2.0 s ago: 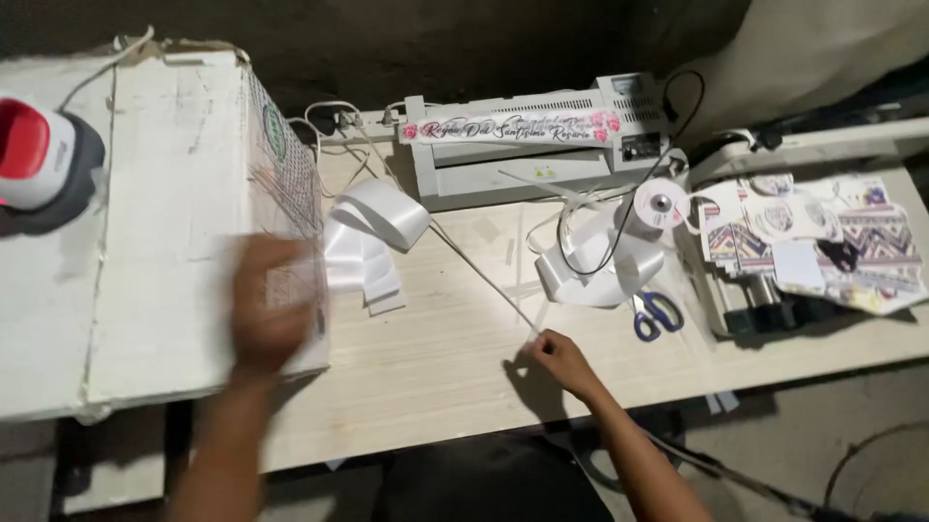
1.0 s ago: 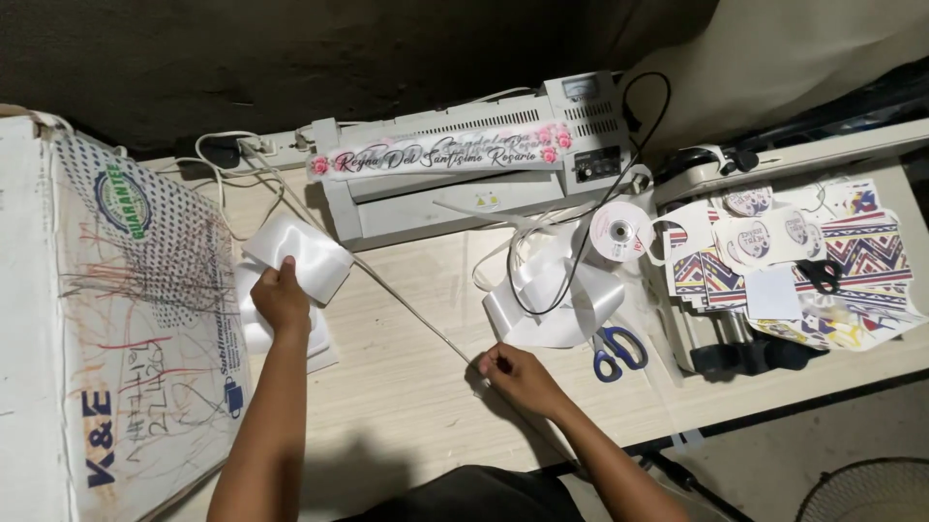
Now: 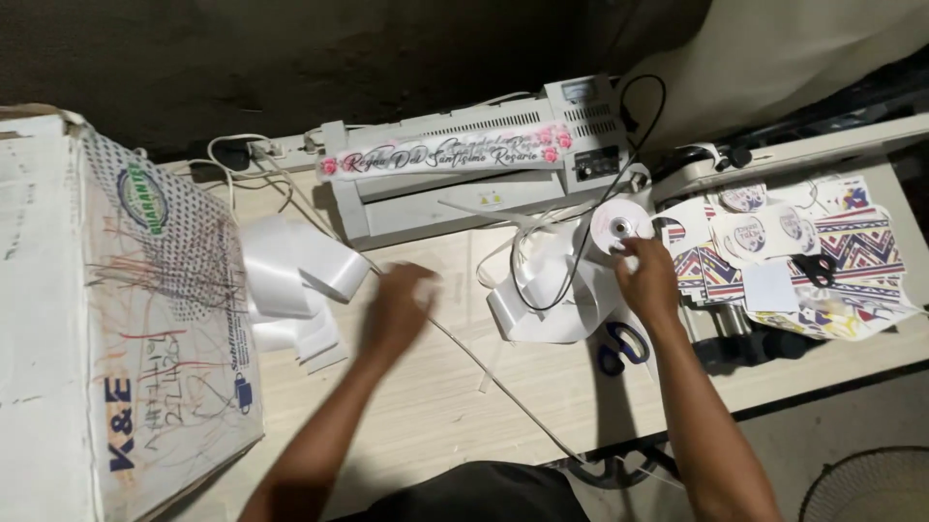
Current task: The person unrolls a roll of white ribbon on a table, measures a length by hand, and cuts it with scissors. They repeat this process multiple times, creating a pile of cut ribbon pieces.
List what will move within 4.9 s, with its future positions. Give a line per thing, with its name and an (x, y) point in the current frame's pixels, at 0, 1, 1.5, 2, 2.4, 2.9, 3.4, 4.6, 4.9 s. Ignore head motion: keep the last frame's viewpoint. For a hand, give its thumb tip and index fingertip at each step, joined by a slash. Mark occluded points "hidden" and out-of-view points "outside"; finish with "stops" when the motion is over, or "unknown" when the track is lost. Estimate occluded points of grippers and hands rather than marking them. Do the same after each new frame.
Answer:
spool of white ribbon: (620, 229) (660, 231) (775, 248) (718, 246) (617, 245) (585, 262) (532, 263) (535, 253) (540, 237)
long unrolled white ribbon: (552, 299) (576, 289) (611, 301) (494, 325) (542, 315) (497, 342) (492, 338) (490, 370) (489, 350)
left hand: (422, 283)/(415, 267) (514, 293)/(508, 270) (615, 259)/(603, 219) (438, 265)/(436, 270) (526, 326)/(527, 310) (465, 323)/(452, 287) (451, 267)/(461, 277) (475, 316)/(459, 257) (477, 287)/(480, 284)
right hand: (616, 255)/(626, 241) (634, 292)/(678, 217) (689, 305)/(797, 241) (695, 304)/(746, 186) (610, 303)/(650, 184) (600, 294)/(618, 186) (544, 290)/(562, 189) (563, 284)/(567, 193) (554, 275)/(579, 183)

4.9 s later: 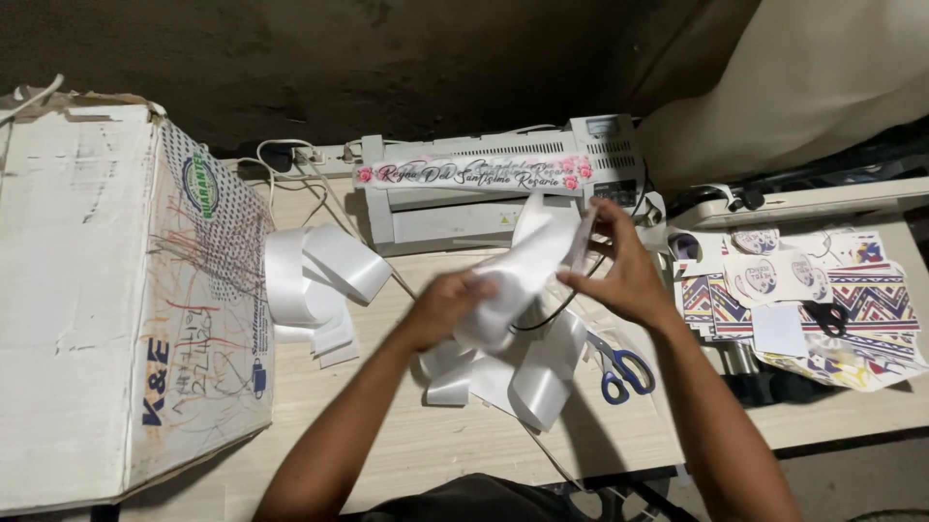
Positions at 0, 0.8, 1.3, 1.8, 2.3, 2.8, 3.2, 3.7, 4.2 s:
spool of white ribbon: (555, 236) (559, 277) (548, 255) (594, 238) (567, 263) (547, 247) (575, 289) (570, 243) (536, 256)
long unrolled white ribbon: (501, 348) (490, 337) (498, 366) (484, 349) (492, 342) (494, 365) (475, 354) (497, 350) (490, 372)
left hand: (494, 290)/(498, 290) (471, 266)/(482, 276) (522, 327)/(511, 267) (445, 281)/(443, 283) (489, 291)/(489, 296) (516, 321)/(511, 285) (446, 273)/(442, 271) (490, 301)/(496, 305) (512, 328)/(507, 281)
right hand: (567, 280)/(595, 200) (574, 300)/(594, 214) (571, 297)/(584, 208) (612, 306)/(589, 220) (575, 296)/(598, 209) (568, 295)/(580, 206) (601, 340)/(562, 251) (573, 291)/(604, 201) (565, 304)/(573, 211)

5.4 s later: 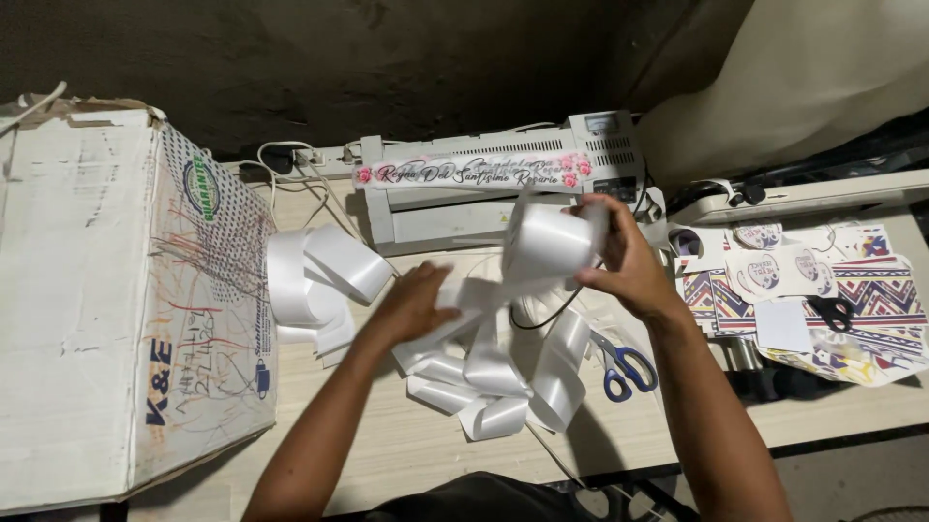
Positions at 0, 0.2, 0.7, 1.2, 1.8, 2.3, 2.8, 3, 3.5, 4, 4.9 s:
spool of white ribbon: (555, 241) (529, 251) (552, 255) (551, 294) (549, 233) (537, 257) (552, 306) (554, 270) (547, 301) (542, 235) (551, 303)
long unrolled white ribbon: (491, 362) (496, 369) (487, 364) (481, 356) (494, 356) (490, 370) (482, 349) (484, 362) (479, 348) stops
left hand: (459, 302)/(450, 276) (508, 310)/(497, 258) (456, 284)/(452, 263) (447, 254)/(455, 262) (478, 289)/(487, 288) (487, 327)/(490, 272) (433, 235)/(446, 250) (455, 268)/(456, 259) (444, 243)/(457, 255) (494, 290)/(508, 289) (448, 249)/(455, 265)
right hand: (591, 291)/(566, 213) (557, 289)/(567, 203) (589, 304)/(564, 219) (570, 309)/(576, 218) (559, 287)/(589, 191) (577, 303)/(566, 209) (581, 329)/(571, 235) (589, 330)/(556, 230) (569, 321)/(565, 230) (553, 285)/(584, 195) (574, 320)/(568, 229)

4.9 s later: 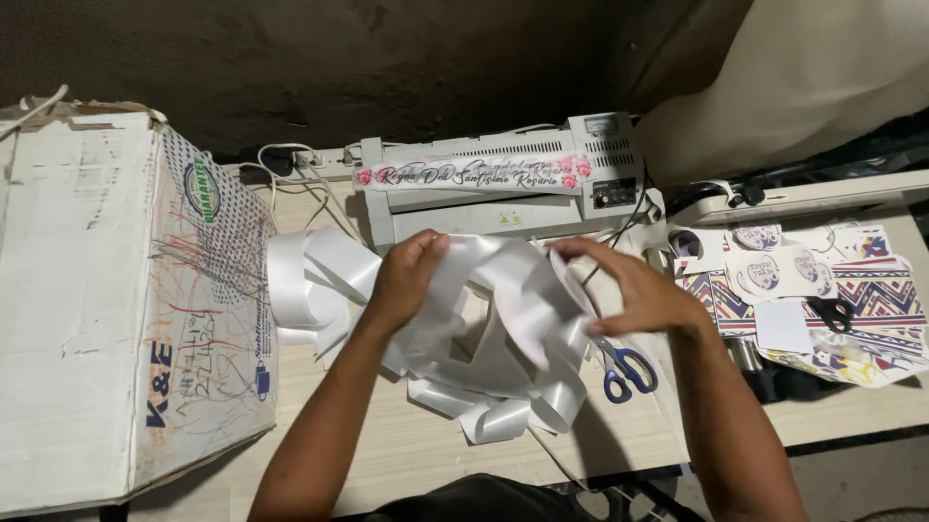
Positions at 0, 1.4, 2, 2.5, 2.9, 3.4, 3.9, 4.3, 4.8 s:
spool of white ribbon: (549, 302) (547, 296) (551, 278) (536, 234) (535, 263) (535, 315) (547, 278) (517, 250) (533, 281)
left hand: (446, 249)/(454, 264) (439, 244)/(448, 259) (461, 260)/(476, 265) (481, 279)/(504, 280) (461, 266)/(467, 245) (447, 247)/(443, 252) (454, 261)/(465, 275) (468, 278)/(500, 272) (460, 273)/(466, 247)
right hand: (572, 318)/(565, 229) (571, 316)/(569, 222) (567, 303)/(579, 208) (551, 290)/(579, 191) (570, 324)/(543, 226) (567, 336)/(548, 239) (563, 304)/(572, 210) (544, 311)/(550, 207) (573, 342)/(540, 238)

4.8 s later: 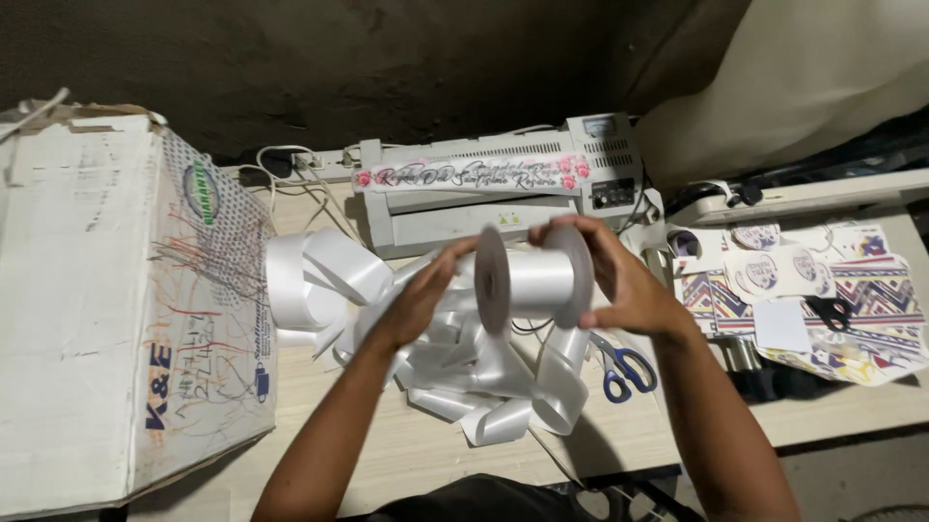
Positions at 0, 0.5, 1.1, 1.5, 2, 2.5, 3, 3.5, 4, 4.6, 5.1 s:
spool of white ribbon: (534, 280) (547, 227) (535, 253) (539, 309) (549, 232) (536, 243) (544, 296) (559, 236) (561, 295) (624, 217) (629, 263)
long unrolled white ribbon: (464, 355) (467, 352) (465, 353) (467, 342) (468, 342) (466, 346) (461, 347) (467, 349) (469, 333) (471, 343) (472, 329)
left hand: (460, 272)/(467, 246) (504, 299)/(510, 293) (470, 269)/(500, 261) (446, 246)/(450, 251) (484, 281)/(497, 288) (479, 276)/(505, 259) (456, 251)/(451, 254) (506, 302)/(522, 291) (445, 224)/(455, 233) (462, 302)/(475, 303) (446, 283)/(434, 243)
right hand: (575, 341)/(541, 236) (558, 284)/(596, 185) (567, 307)/(562, 209) (574, 330)/(557, 234) (558, 284)/(589, 183) (568, 304)/(567, 200) (582, 351)/(545, 245) (564, 289)/(605, 190) (599, 324)/(575, 231) (635, 233)/(658, 191) (610, 281)/(646, 241)

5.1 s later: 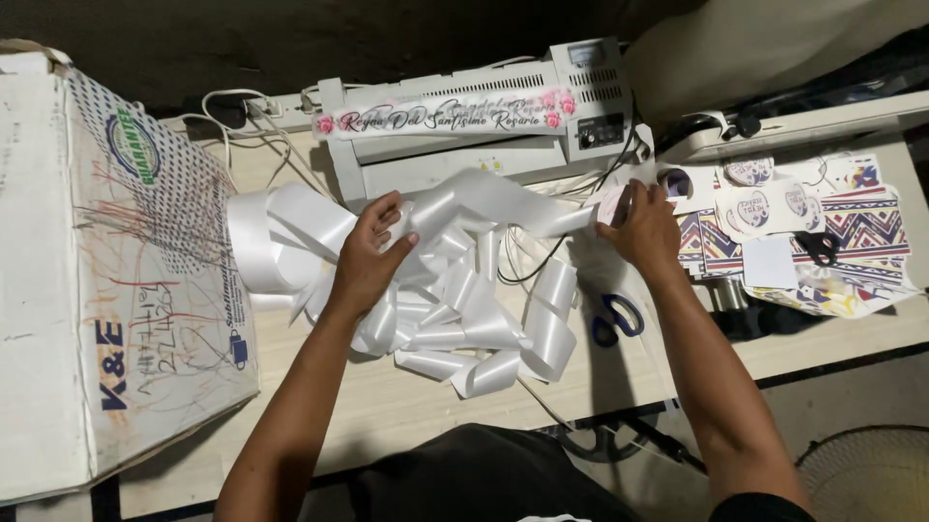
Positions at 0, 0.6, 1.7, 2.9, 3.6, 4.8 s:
long unrolled white ribbon: (453, 290) (452, 291) (409, 294) (416, 303) (417, 303) (407, 292)
left hand: (422, 243)/(407, 199) (475, 296)/(478, 275) (443, 320)/(434, 305) (297, 237)/(299, 235) (296, 240)/(296, 241) (313, 242)/(308, 232)
right hand: (597, 232)/(634, 188) (566, 284)/(571, 282) (507, 296)/(512, 219) (475, 302)/(472, 293) (476, 305)/(474, 296) (450, 264)/(453, 248)

